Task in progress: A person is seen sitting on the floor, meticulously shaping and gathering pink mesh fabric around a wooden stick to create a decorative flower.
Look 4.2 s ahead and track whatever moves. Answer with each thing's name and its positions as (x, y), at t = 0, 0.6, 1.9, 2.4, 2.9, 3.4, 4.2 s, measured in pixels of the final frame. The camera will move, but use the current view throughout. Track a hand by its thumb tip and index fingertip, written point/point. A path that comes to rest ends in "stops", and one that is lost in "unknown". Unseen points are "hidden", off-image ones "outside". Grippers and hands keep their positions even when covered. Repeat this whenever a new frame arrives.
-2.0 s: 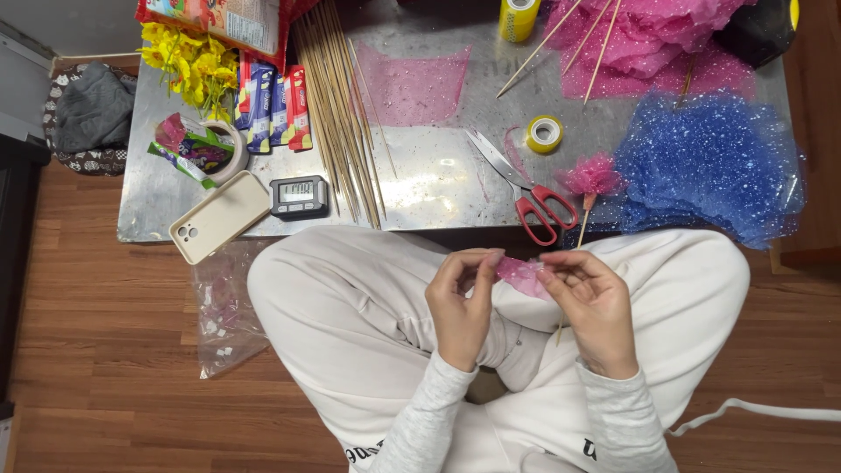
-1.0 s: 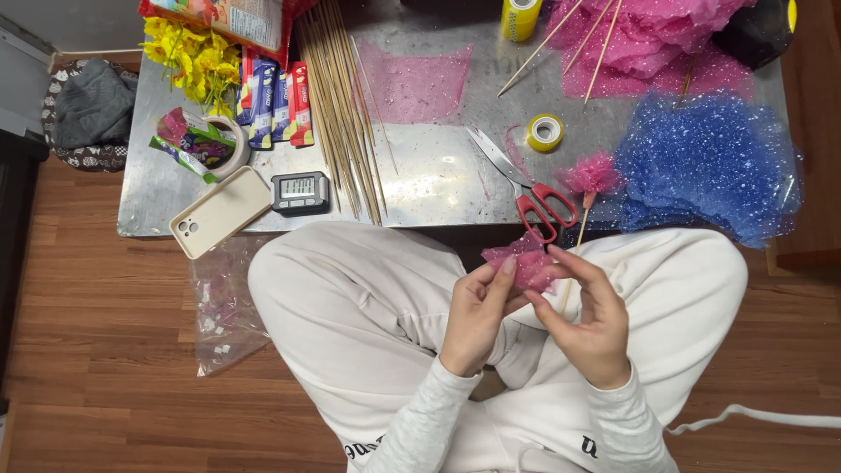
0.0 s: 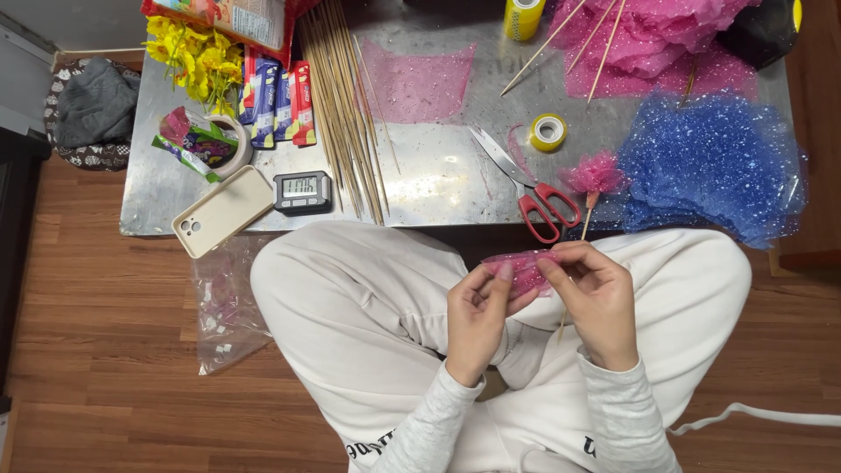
left hand: (506, 268)/(518, 268) (511, 268)/(499, 240) (476, 250)/(499, 244) (523, 257)/(521, 248) (520, 275)/(511, 234) (516, 273)/(513, 250) (527, 269)/(521, 252)
right hand: (537, 266)/(545, 255) (532, 263)/(534, 258) (555, 263)/(552, 267) (551, 275)/(552, 269) (545, 260)/(546, 256) (546, 252)/(554, 249) (541, 251)/(546, 247)

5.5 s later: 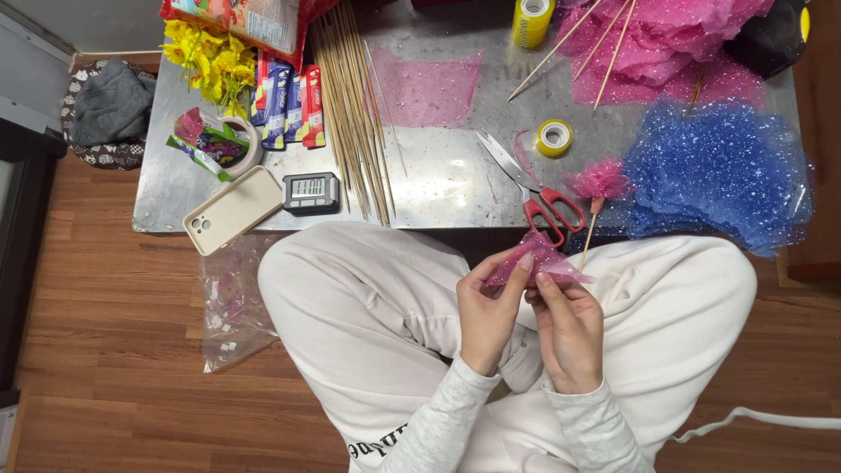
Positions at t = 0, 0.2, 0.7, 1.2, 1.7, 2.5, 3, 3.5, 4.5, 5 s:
left hand: (529, 265)/(527, 250) (534, 269)/(524, 258) (538, 268)/(530, 261) (534, 268)/(529, 266) (539, 269)/(528, 261) (537, 270)/(525, 260) (545, 271)/(532, 263) (545, 273)/(529, 268) (543, 274)/(530, 265) (540, 269)/(526, 256)

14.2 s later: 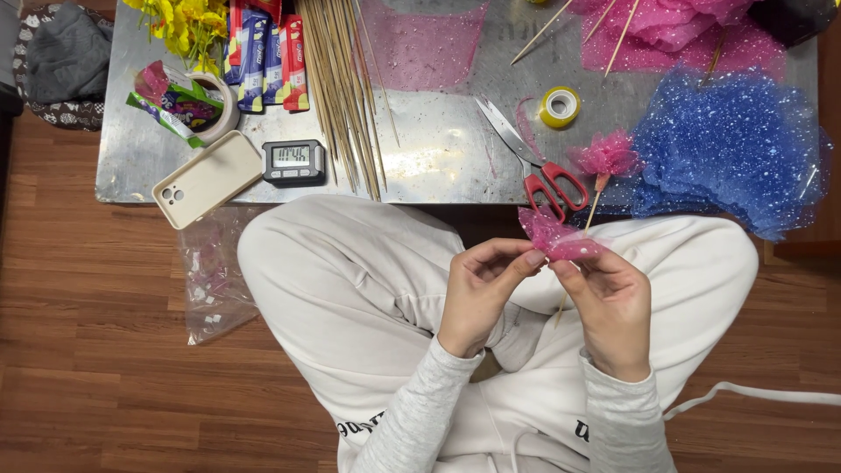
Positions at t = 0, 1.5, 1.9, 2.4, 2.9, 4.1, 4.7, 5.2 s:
small pink glitter mesh piece: (559, 238) (563, 238) (566, 243) (579, 257) (579, 258) (560, 250) (556, 244) (554, 244)
left hand: (543, 258)/(537, 246) (551, 257)/(541, 248) (555, 267)/(546, 255) (562, 278)/(553, 264) (560, 284)/(553, 270) (549, 273)/(544, 261) (550, 267)/(541, 255) (552, 262)/(542, 254)
right hand: (554, 263)/(559, 249) (549, 254)/(562, 260) (561, 267)/(564, 262) (565, 285)/(568, 272) (564, 286)/(567, 278) (552, 280)/(565, 277) (562, 265)/(571, 251) (586, 259)/(578, 259)

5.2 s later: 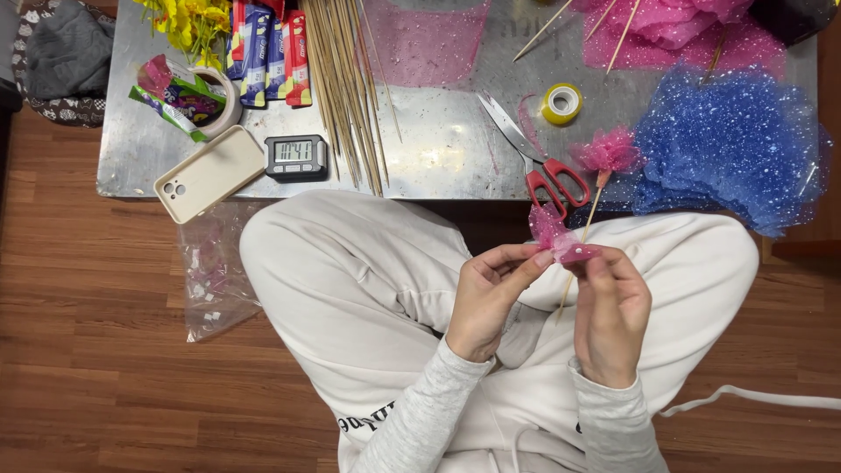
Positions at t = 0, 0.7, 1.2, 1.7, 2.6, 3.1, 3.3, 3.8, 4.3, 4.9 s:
small pink glitter mesh piece: (557, 239) (556, 241) (564, 244) (571, 256) (548, 238) (545, 238) (547, 239) (551, 246) (552, 247) (555, 257)
left hand: (556, 257)/(546, 249) (557, 261)/(546, 251) (563, 270)/(555, 256) (561, 284)/(556, 269) (552, 263)/(543, 250) (556, 263)/(541, 248) (558, 264)/(542, 252) (563, 273)/(550, 258) (560, 277)/(548, 262) (560, 292)/(550, 266)
right hand: (589, 254)/(581, 254) (553, 259)/(570, 265) (562, 272)/(571, 273) (567, 283)/(566, 278) (561, 265)/(567, 261) (556, 254)/(571, 260) (555, 256)/(569, 260) (563, 264)/(567, 271) (564, 273)/(568, 284) (560, 273)/(552, 265)

